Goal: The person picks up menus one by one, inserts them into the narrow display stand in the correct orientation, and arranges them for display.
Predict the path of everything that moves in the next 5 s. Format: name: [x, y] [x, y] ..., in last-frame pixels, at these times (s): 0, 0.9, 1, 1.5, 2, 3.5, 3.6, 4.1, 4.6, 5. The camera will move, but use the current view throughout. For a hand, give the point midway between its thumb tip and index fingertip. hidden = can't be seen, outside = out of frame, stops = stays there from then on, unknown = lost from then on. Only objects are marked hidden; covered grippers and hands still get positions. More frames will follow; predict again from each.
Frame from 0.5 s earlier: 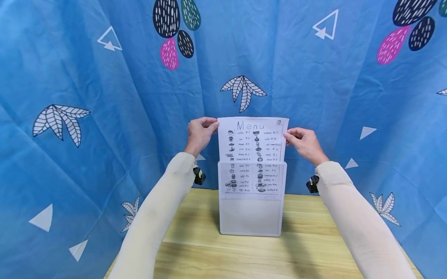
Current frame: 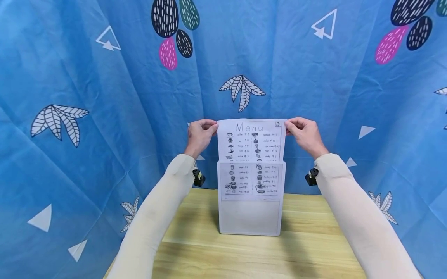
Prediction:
white printed paper menu: [251, 162] [252, 165] [252, 166] [251, 168] [252, 169] [251, 176] [251, 176] [251, 178] [251, 180] [251, 181]
left hand: [214, 125] [215, 128] [215, 129] [215, 131] [216, 132] [216, 140] [216, 139] [216, 139] [216, 142] [217, 143]
right hand: [282, 124] [283, 127] [283, 128] [282, 130] [283, 132] [280, 140] [280, 140] [280, 139] [279, 142] [280, 144]

